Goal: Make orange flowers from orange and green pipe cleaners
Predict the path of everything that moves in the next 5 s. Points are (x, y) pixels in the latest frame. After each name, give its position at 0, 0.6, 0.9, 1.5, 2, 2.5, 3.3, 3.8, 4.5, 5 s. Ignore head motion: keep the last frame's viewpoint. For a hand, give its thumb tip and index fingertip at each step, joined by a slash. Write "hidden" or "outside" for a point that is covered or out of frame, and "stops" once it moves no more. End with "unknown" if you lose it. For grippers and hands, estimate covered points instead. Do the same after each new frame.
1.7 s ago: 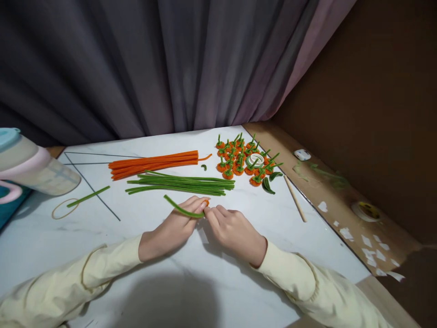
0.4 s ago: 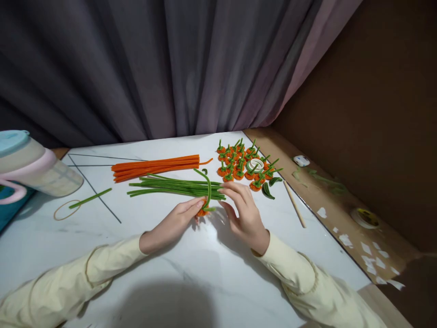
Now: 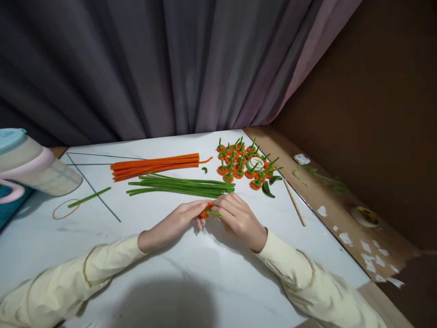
left hand: (209, 204)/(212, 218) (209, 213)/(209, 210) (208, 212)/(211, 212) (207, 200)/(207, 203) (208, 203)/(209, 204) (204, 204)/(209, 205) (208, 203)/(208, 212) (210, 207)/(209, 216) (209, 207)/(212, 212) (205, 202)/(209, 203)
right hand: (217, 211)/(209, 213) (216, 218)/(208, 217) (212, 214)/(209, 217) (208, 210)/(208, 219) (214, 207)/(210, 204) (210, 209)/(208, 211) (213, 212)/(206, 213) (212, 210)/(207, 219) (212, 210)/(209, 217) (212, 203)/(218, 209)

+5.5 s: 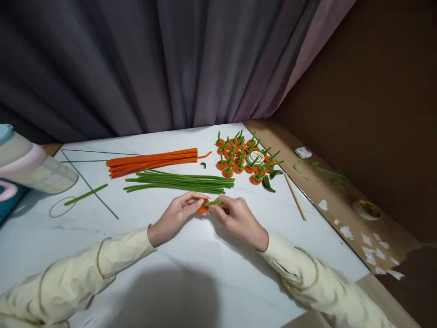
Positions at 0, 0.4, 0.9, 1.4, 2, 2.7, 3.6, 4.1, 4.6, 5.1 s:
orange pipe cleaner flower with green stem: (204, 206) (205, 207) (205, 207) (206, 201) (203, 199) (175, 174) (179, 190) (176, 186) (176, 196) (179, 196)
left hand: (205, 201)/(208, 200) (207, 203)/(210, 199) (205, 203)/(210, 196) (204, 196)/(206, 198) (204, 202)/(202, 191) (173, 170)/(181, 163) (177, 194)/(179, 199) (164, 187)/(184, 180) (155, 197)/(177, 192) (157, 199)/(179, 197)
right hand: (213, 205)/(217, 217) (213, 206)/(215, 213) (215, 213)/(208, 211) (212, 202)/(212, 197) (206, 198)/(207, 195) (183, 177)/(187, 180) (182, 199)/(177, 205) (190, 190)/(173, 193) (186, 200)/(175, 204) (188, 200)/(175, 204)

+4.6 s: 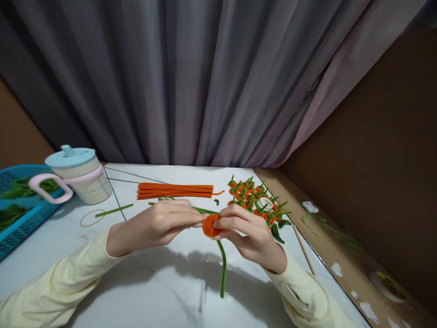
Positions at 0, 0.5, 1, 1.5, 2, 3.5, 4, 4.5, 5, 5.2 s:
orange pipe cleaner flower with green stem: (212, 226) (212, 227) (211, 236) (210, 231) (207, 221) (209, 235) (212, 251) (214, 251) (215, 252) (217, 248)
left hand: (195, 224)/(213, 223) (196, 225)/(210, 228) (198, 235)/(204, 240) (197, 234)/(205, 239) (197, 227)/(200, 232) (212, 253)/(214, 223) (211, 260)/(220, 245) (212, 249)/(210, 249) (214, 255)/(220, 251) (213, 252)/(215, 243)
right hand: (218, 231)/(212, 232) (218, 231)/(212, 232) (217, 240)/(211, 244) (216, 236)/(214, 232) (222, 227)/(214, 223) (225, 241)/(217, 241) (223, 257)/(212, 241) (214, 259)/(216, 249) (219, 256)/(216, 253) (220, 254)/(217, 247)

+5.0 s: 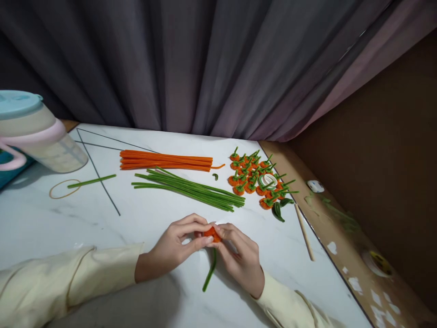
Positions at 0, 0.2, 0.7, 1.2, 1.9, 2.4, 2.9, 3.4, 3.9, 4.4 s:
left hand: (210, 238)/(217, 234) (210, 235)/(211, 224) (208, 233)/(207, 234) (206, 234)/(205, 235) (206, 236)/(206, 238) (208, 228)/(206, 234) (206, 227)/(205, 222) (207, 238)/(207, 227) (208, 243)/(213, 228) (207, 243)/(213, 229)
right hand: (216, 239)/(212, 238) (217, 238)/(215, 232) (217, 235)/(210, 223) (219, 237)/(209, 231) (217, 238)/(207, 233) (215, 243)/(203, 226) (218, 234)/(211, 222) (213, 245)/(212, 229) (218, 242)/(215, 232) (222, 241)/(217, 234)

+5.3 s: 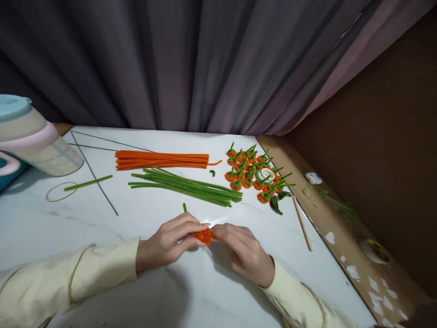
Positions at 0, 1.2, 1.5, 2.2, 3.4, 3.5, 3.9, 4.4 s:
orange pipe cleaner flower with green stem: (203, 235) (212, 227) (210, 225) (195, 212) stops
left hand: (202, 240)/(213, 226) (203, 237)/(207, 223) (196, 224)/(206, 223) (182, 212)/(190, 206) (185, 213)/(190, 211) stops
right hand: (228, 240)/(209, 238) (233, 232)/(219, 232) (231, 231)/(217, 232) (212, 218)/(198, 215) stops

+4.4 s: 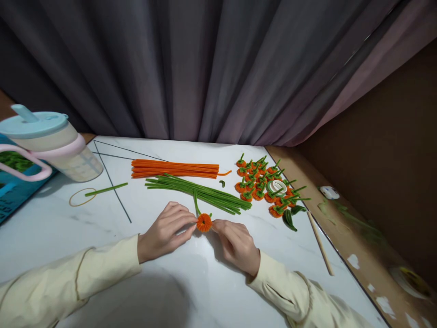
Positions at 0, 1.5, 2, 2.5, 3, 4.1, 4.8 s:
orange pipe cleaner flower with green stem: (204, 222) (203, 236) (207, 228) (203, 230) (202, 232) (203, 226) (203, 226)
left hand: (195, 224)/(201, 224) (201, 242)/(213, 229) (200, 230)/(198, 227) (199, 234)/(201, 224) (198, 235)/(206, 228) (199, 231)/(208, 226) (201, 231)/(207, 226)
right hand: (221, 232)/(209, 229) (212, 241)/(202, 243) (212, 236)/(206, 233) (210, 236)/(204, 227) (208, 237)/(201, 230) (210, 233)/(203, 225) (210, 235)/(203, 224)

